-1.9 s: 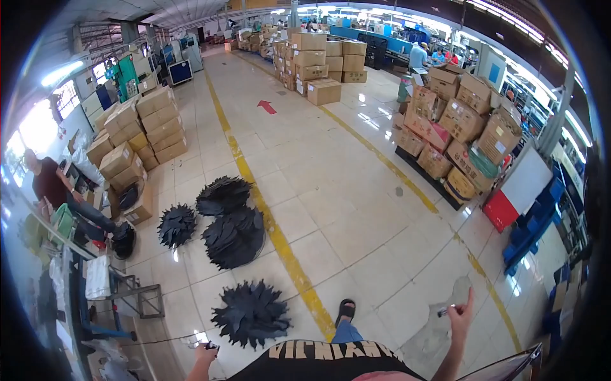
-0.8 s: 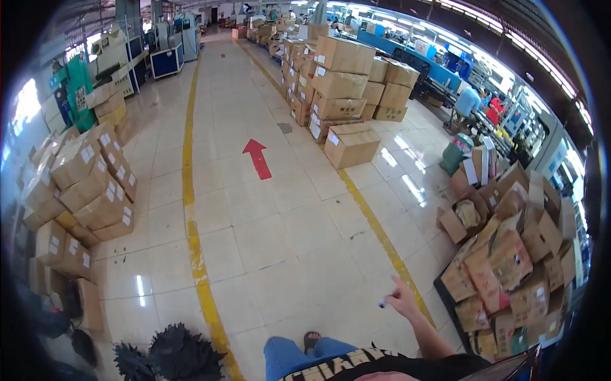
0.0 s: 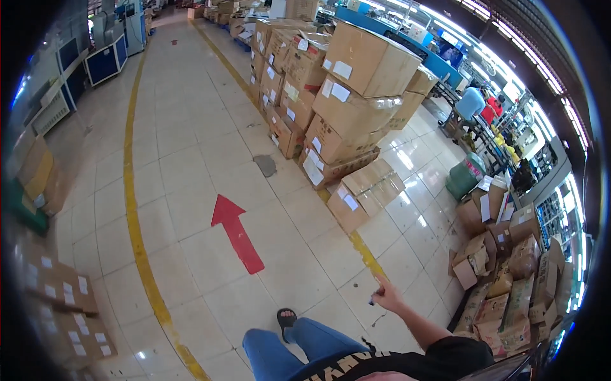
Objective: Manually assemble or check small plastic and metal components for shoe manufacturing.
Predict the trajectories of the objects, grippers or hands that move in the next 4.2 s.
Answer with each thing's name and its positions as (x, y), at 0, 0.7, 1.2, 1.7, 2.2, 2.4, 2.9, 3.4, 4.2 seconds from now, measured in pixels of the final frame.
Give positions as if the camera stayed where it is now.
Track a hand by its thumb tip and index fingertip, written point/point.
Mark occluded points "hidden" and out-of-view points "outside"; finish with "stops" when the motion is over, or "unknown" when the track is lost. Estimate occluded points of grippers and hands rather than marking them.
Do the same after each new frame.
metal clip with cotton swab: (372, 301) (309, 209) (336, 113) (341, 154) (367, 189) (376, 202) hidden hidden hidden
black shoe heel with white inside: hidden hidden hidden hidden hidden (391, 332) (419, 346) (418, 365) outside
left hand: outside (189, 321)/(190, 323) (219, 332)/(216, 333) (363, 352)/(352, 357) (396, 333)/(385, 342) (395, 325)/(389, 335) (420, 341)/(418, 345) (419, 360)/(417, 362) outside
right hand: (373, 297)/(377, 274) (309, 209)/(312, 189) (336, 118)/(334, 95) (338, 149)/(334, 131) (356, 198)/(352, 195) (364, 202)/(353, 202) (363, 204)/(356, 202) (348, 225)/(342, 232) outside

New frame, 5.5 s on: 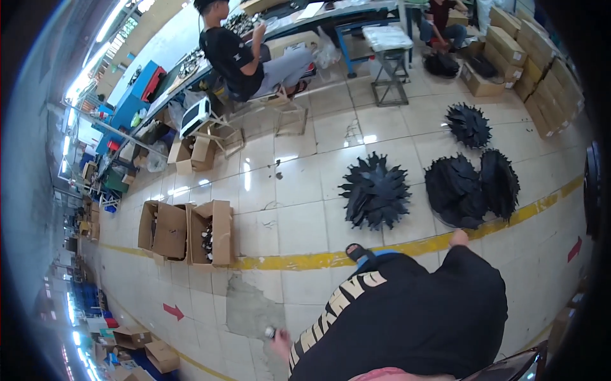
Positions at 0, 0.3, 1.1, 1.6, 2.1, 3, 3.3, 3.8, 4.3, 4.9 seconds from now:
metal clip with cotton swab: hidden (308, 168) (216, 109) (203, 85) (178, 88) (202, 36) (214, 35) (226, 50) (223, 50) (222, 53)
black shoe heel with white inside: (270, 332) (260, 264) (204, 168) (198, 137) (194, 132) (197, 116) (201, 118) (197, 126) (196, 125) hidden
left hand: (279, 327)/(276, 328) (264, 262)/(262, 265) (206, 167)/(208, 169) (199, 134)/(199, 139) (194, 128)/(196, 131) (197, 114)/(197, 119) (201, 115)/(203, 121) (197, 122)/(199, 129) (196, 123)/(199, 128) (196, 95)/(199, 99)
right hand: (427, 236)/(429, 236) (311, 169)/(314, 164) (218, 105)/(220, 105) (204, 81)/(203, 83) (179, 83)/(178, 86) (202, 35)/(202, 35) (214, 34)/(214, 34) (226, 46)/(227, 48) (224, 48)/(224, 49) (223, 50)/(223, 51)

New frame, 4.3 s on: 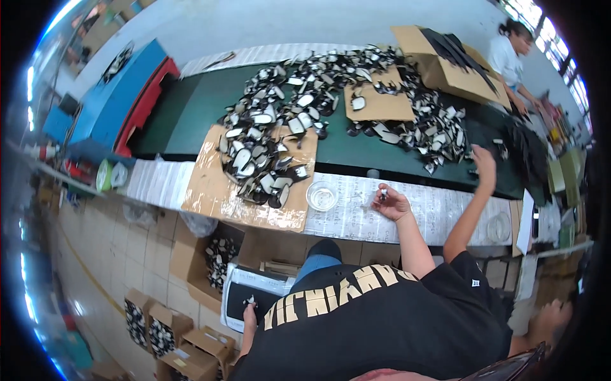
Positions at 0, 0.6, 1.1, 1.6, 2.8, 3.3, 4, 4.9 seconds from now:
metal clip with cotton swab: (383, 194) (379, 205) (391, 197) (371, 204) (395, 200) (334, 196) (334, 193) (321, 193)
black shoe heel with white inside: (251, 302) hidden hidden hidden hidden (195, 241) (239, 222) (241, 214)
left hand: (252, 302)/(255, 304) (241, 208)/(245, 215) (207, 248)/(212, 253) (200, 264)/(204, 263) (184, 296)/(187, 295) (199, 248)/(196, 238) (239, 229)/(236, 212) (240, 222)/(240, 205)
right hand: (390, 191)/(382, 186) (387, 200)/(380, 194) (397, 197)/(393, 189) (380, 206)/(381, 197) (399, 205)/(399, 197) (337, 196)/(343, 189) (333, 197)/(336, 189) (322, 199)/(326, 189)

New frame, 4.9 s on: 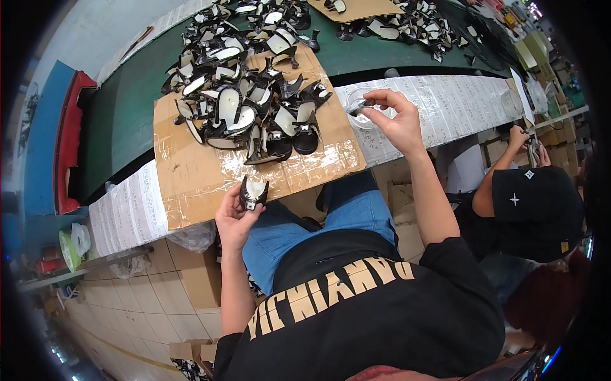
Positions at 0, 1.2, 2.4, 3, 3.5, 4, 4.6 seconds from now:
metal clip with cotton swab: (362, 106) (291, 196) (294, 184) (298, 188) (298, 181) (348, 131) (356, 131)
black shoe heel with white inside: (253, 193) (280, 200) (290, 200) (284, 200) (281, 199) (201, 266) hidden
left hand: (259, 205)/(244, 182) (292, 209)/(274, 187) (293, 212)/(281, 181) (287, 218)/(273, 188) (285, 218)/(270, 190) (210, 274)/(196, 258) (247, 162)/(242, 164)
right hand: (367, 113)/(367, 98) (307, 202)/(301, 187) (309, 189)/(306, 174) (310, 192)/(309, 175) (309, 187)/(307, 171) (355, 135)/(357, 115) (362, 138)/(367, 121)

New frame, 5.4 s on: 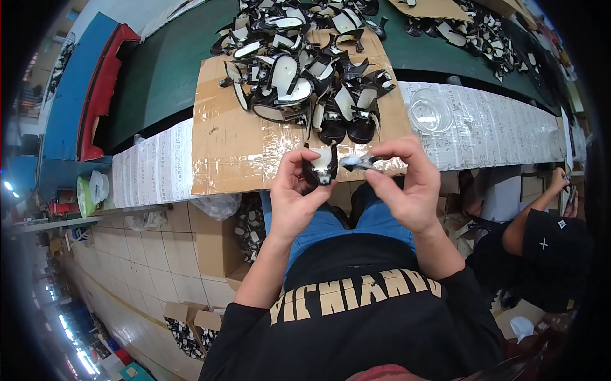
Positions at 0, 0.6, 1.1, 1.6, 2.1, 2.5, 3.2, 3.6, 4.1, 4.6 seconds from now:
metal clip with cotton swab: (360, 162) (338, 185) (340, 181) (348, 160) (348, 179) (367, 153) (453, 137) (475, 176) (440, 106) (427, 103)
black shoe heel with white inside: (322, 165) (324, 179) (326, 183) (329, 184) (330, 180) (324, 179) hidden hidden hidden hidden
left hand: (335, 183)/(316, 158) (337, 190)/(323, 157) (341, 197)/(330, 159) (333, 200)/(330, 160) (335, 199)/(329, 160) (324, 198)/(321, 158) (260, 175)/(254, 155) (296, 126)/(299, 113) (306, 122)/(308, 110) (301, 119)/(305, 103)
right hand: (371, 173)/(377, 152) (353, 197)/(355, 177) (352, 191)/(354, 170) (360, 170)/(366, 153) (360, 187)/(364, 170) (376, 163)/(380, 146) (458, 144)/(467, 129) (475, 181)/(488, 169) (443, 107)/(450, 97) (426, 106)/(433, 99)

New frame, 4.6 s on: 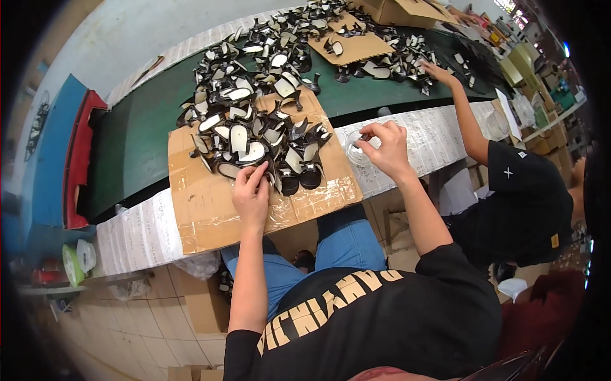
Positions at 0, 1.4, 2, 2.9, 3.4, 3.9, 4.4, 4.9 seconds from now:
metal clip with cotton swab: (361, 141) (370, 138) (314, 199) (312, 214) (313, 205) (325, 199) (322, 211) (339, 189)
black shoe heel with white inside: (270, 173) (278, 207) (286, 212) (295, 217) (300, 220) (300, 219) (300, 218) (264, 238)
left hand: (264, 177)/(265, 165) (270, 208)/(267, 197) (297, 224)/(274, 195) (300, 231)/(288, 198) (304, 234)/(293, 202) (304, 234)/(289, 202) (307, 233)/(292, 200) (269, 255)/(253, 224)
right hand: (360, 143)/(366, 136) (369, 142)/(371, 134) (322, 204)/(326, 186) (321, 220)/(323, 204) (322, 212)/(325, 198) (331, 204)/(337, 189) (332, 216)/(334, 203) (343, 195)/(349, 181)

